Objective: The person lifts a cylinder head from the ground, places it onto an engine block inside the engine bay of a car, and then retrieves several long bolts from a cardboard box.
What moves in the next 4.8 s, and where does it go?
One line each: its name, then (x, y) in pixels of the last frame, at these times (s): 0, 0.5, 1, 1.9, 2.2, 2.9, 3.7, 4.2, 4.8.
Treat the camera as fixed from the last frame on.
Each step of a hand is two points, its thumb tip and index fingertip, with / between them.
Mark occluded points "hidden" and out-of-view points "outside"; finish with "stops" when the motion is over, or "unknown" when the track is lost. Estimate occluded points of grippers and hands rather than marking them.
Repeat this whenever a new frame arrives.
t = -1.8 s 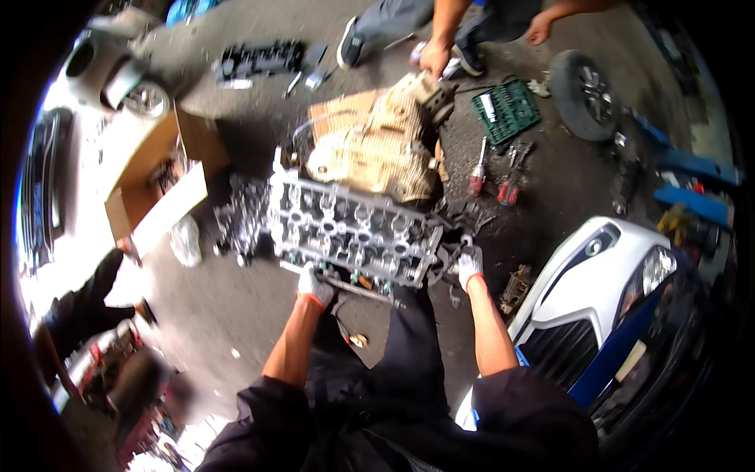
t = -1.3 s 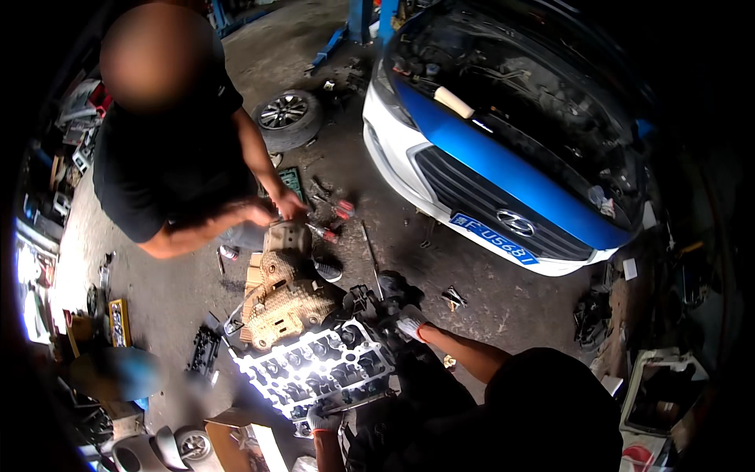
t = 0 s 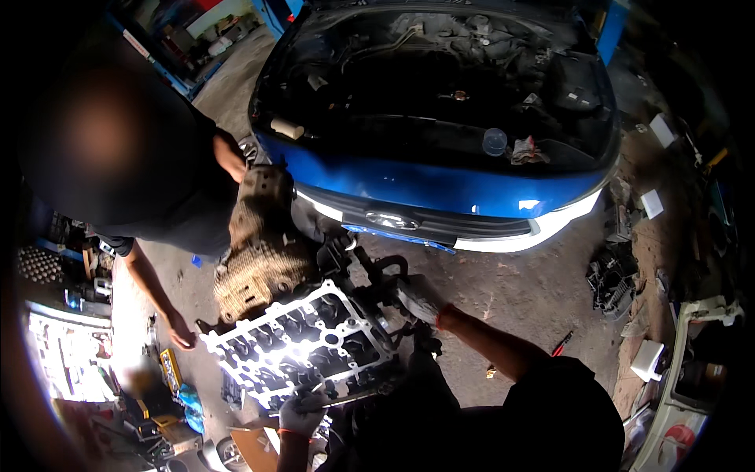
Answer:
cylinder head with exhaust manifold: (301, 345) (280, 317) (294, 316) (294, 315) (285, 320) (310, 273) (404, 151) (373, 142) (424, 114)
left hand: (316, 397)/(316, 394) (287, 375)/(287, 377) (302, 365)/(298, 372) (294, 378)/(301, 371) (303, 385)/(302, 376) (309, 342)/(296, 330) (364, 240)/(361, 232) (363, 200)/(359, 194) (375, 197)/(371, 183)
right hand: (394, 278)/(390, 292) (379, 225)/(380, 232) (400, 222)/(395, 224) (373, 205)/(393, 232) (364, 202)/(381, 227) (455, 146)/(446, 157) (500, 76)/(486, 94) (488, 84)/(480, 93) (510, 83)/(503, 90)

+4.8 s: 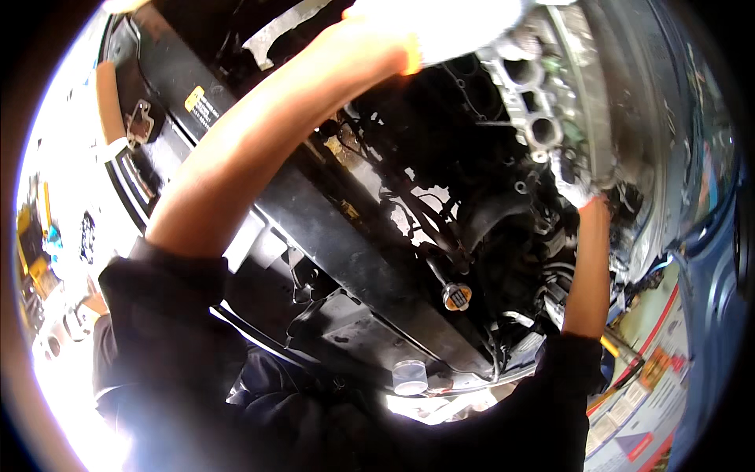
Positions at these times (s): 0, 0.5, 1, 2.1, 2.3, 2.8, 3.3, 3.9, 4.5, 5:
cylinder head with exhaust manifold: (552, 65) (485, 1) (503, 34) outside outside outside outside outside outside (487, 4)
left hand: outside outside outside outside outside (630, 28)/(619, 12) (561, 46)/(566, 25) (560, 24)/(559, 13) (518, 69)/(466, 31) (515, 81)/(485, 61)
right hand: (565, 156)/(554, 151) (582, 134)/(565, 127) (547, 97)/(522, 100) (566, 82)/(549, 81) (575, 71)/(550, 74) (584, 90)/(560, 90) (587, 97)/(564, 100) (573, 84)/(551, 87) (566, 95)/(544, 99) (563, 108)/(541, 112)

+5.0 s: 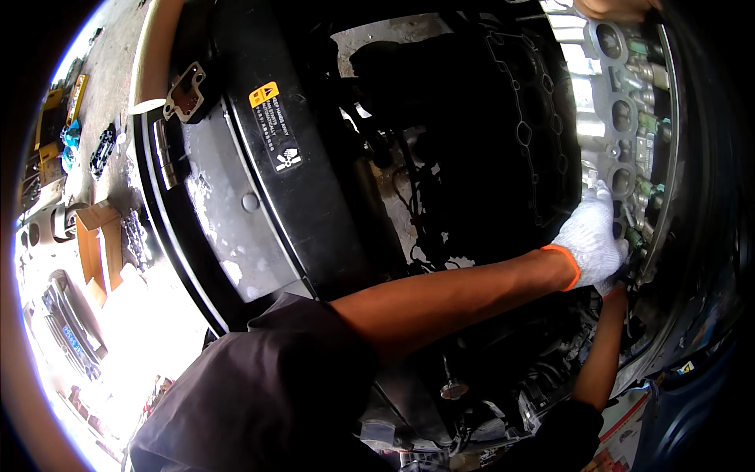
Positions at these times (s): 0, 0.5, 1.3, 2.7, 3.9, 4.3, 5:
cylinder head with exhaust manifold: (616, 130) (636, 172) (624, 221) (614, 218) (614, 135) (614, 133) (606, 124)
left hand: (618, 240)/(601, 202) (592, 237)/(593, 231) (592, 223)/(586, 214) (582, 209)/(581, 203) (574, 211)/(572, 210) (579, 205)/(576, 204) (584, 194)/(580, 194)
right hand: (622, 247)/(603, 243) (618, 245)/(600, 244) (614, 251)/(589, 250) (618, 250)/(599, 250) (602, 265)/(588, 259) stops

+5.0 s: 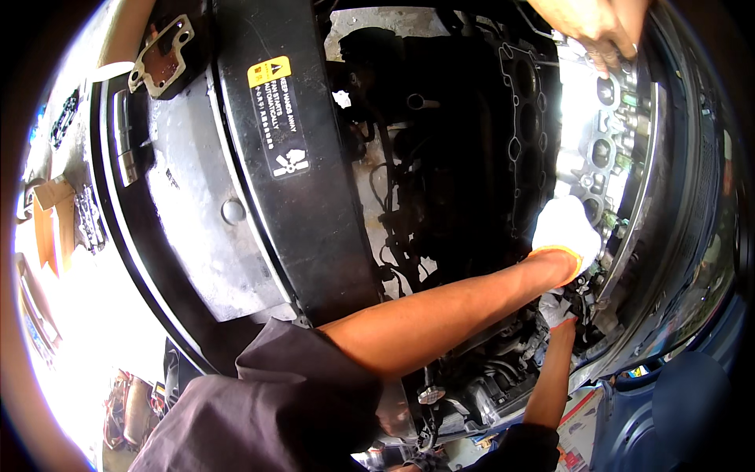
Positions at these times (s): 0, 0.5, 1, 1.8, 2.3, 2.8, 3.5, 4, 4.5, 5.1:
cylinder head with exhaust manifold: (599, 153) (576, 146) (556, 176) (562, 140) (569, 129) stops
left hand: (585, 229)/(578, 225) (584, 215)/(576, 214) (551, 215)/(549, 208) (589, 259)/(586, 260) (559, 345)/(550, 343) (570, 349)/(575, 340) (556, 349)/(548, 344) (559, 351)/(564, 340) (522, 370)/(570, 332) (96, 209)/(102, 189)
right hand: (574, 279)/(566, 274) (581, 277)/(564, 267) (580, 267)/(570, 265) (591, 269)/(583, 268) (598, 300)/(583, 302) (573, 308)/(568, 309) (577, 302)/(579, 290) (575, 299)/(579, 283) (614, 241)/(621, 225) (579, 178)/(579, 178)

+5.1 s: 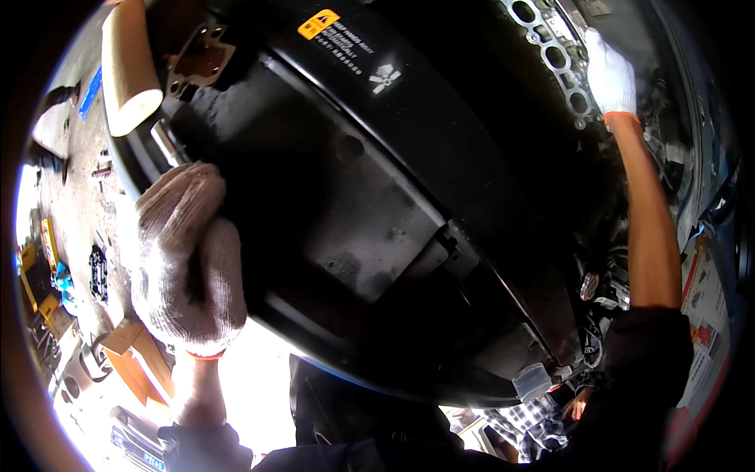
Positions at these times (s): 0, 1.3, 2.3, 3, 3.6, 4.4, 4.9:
right hand: (583, 23)/(583, 29) (598, 428)/(624, 402) outside (196, 447)/(200, 447) (176, 445)/(176, 443) (186, 460)/(186, 457) (149, 403)/(147, 401)

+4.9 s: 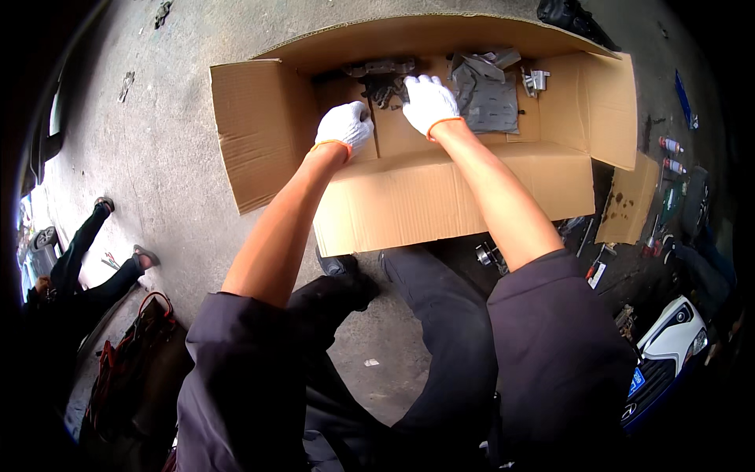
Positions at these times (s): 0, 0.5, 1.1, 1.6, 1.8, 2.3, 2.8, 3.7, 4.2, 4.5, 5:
bunch of long dark bolts: hidden hidden hidden (311, 138) (317, 154) (320, 146) (312, 154) (330, 137) stops
silver camshaft bearing cap: (382, 67) (401, 84) (432, 141) stops
dark timing chain: (381, 90) (381, 90) (381, 90) (381, 90) (381, 90) (381, 90) (381, 90) (392, 93) (409, 99) (399, 102) (399, 102)
left hand: (366, 117)/(364, 111) (342, 92)/(340, 79) (358, 99)/(358, 103) (318, 128)/(321, 126) (324, 151)/(323, 147) (330, 123)/(328, 133) (320, 130)/(320, 137) (331, 116)/(336, 117) stops
right hand: (413, 98)/(413, 79) (420, 88)/(419, 79) (409, 92)/(404, 85) (396, 93)/(393, 86) (396, 101)/(399, 95) (384, 80)/(382, 76) (387, 94)/(386, 91) (417, 97)/(410, 93) (457, 105)/(460, 101) (462, 79)/(455, 68) (458, 82)/(457, 77)

